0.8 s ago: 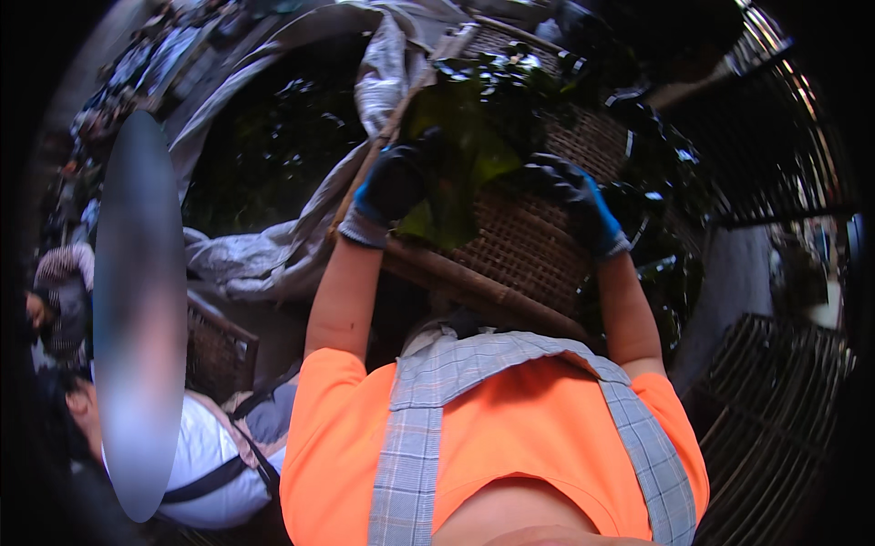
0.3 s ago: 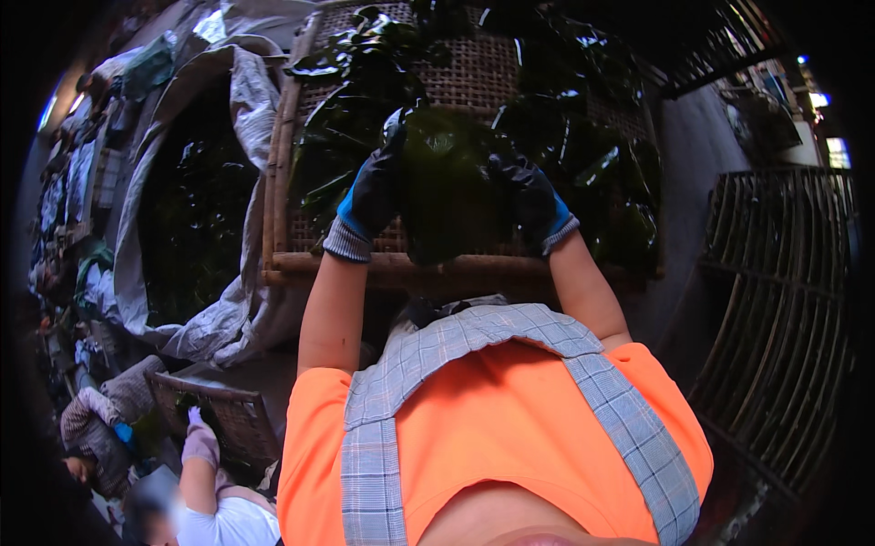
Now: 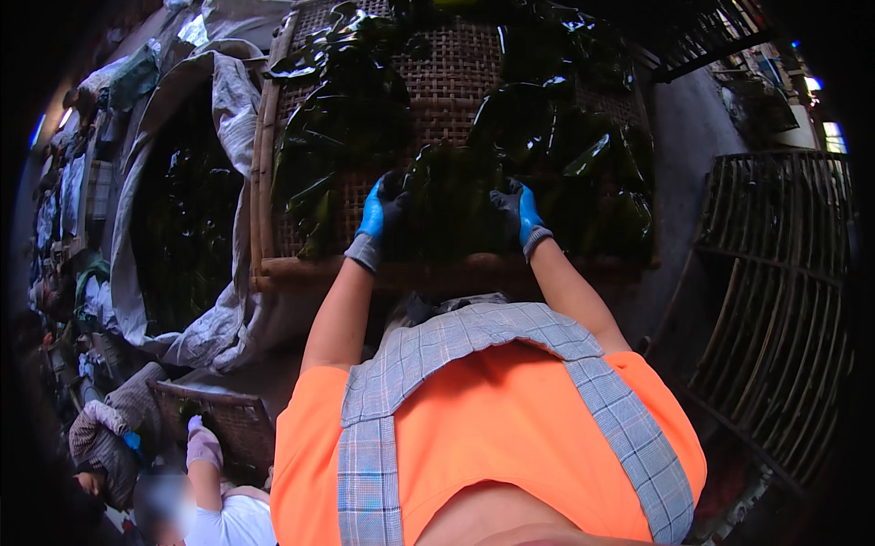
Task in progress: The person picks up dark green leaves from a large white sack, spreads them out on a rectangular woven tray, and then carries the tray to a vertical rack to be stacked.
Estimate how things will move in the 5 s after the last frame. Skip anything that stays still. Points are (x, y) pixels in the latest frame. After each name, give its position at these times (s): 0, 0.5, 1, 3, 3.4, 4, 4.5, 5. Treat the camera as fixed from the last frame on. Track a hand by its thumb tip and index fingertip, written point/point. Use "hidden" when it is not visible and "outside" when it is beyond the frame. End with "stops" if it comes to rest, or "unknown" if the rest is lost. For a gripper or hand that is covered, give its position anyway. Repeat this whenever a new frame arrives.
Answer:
glossy dark green leaf: (351, 116) (351, 116) (352, 129) (392, 204) (449, 143) (440, 169) hidden hidden
left hand: (411, 196)/(402, 174) (380, 209)/(369, 193) (343, 219)/(333, 205) (337, 235)/(335, 222) (369, 233)/(364, 212) (289, 351)/(294, 344) (284, 339)/(285, 326) (280, 322)/(285, 305)
right hand: (499, 186)/(492, 180) (454, 162)/(466, 131) (391, 123)/(386, 114) (414, 170)/(404, 165) (475, 103)/(468, 103) (432, 110)/(430, 94) (346, 163)/(334, 144) (342, 188)/(336, 169)

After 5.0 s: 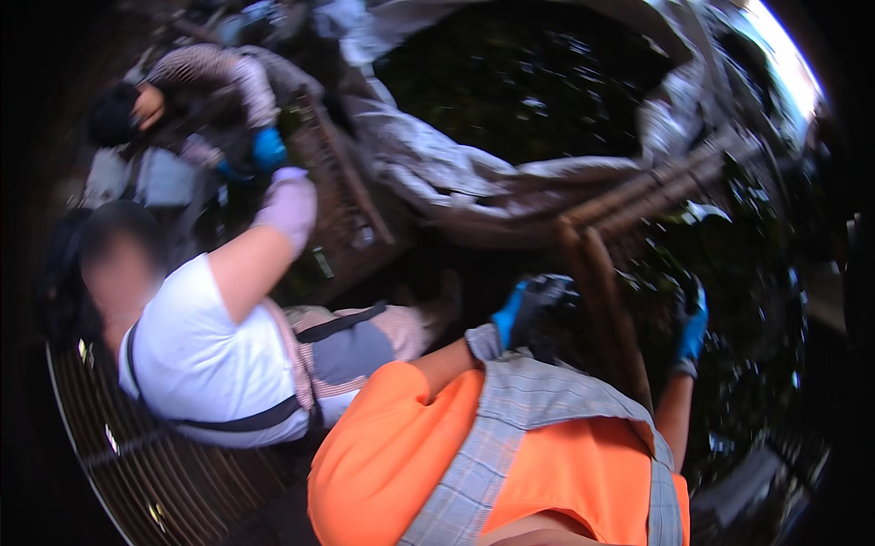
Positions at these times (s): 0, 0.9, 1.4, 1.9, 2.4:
rounded dark green leaf: (690, 239) (690, 239) (719, 242) (656, 230) (658, 262)
left hand: (563, 287)/(574, 281) (606, 238)/(613, 243) (677, 276)/(691, 258) (681, 269)/(689, 247) (653, 264)/(663, 261)
right hand: (679, 290)/(689, 275) (739, 267)/(742, 248) (743, 270)/(755, 252) (683, 293)/(715, 270) (707, 308)/(717, 290)

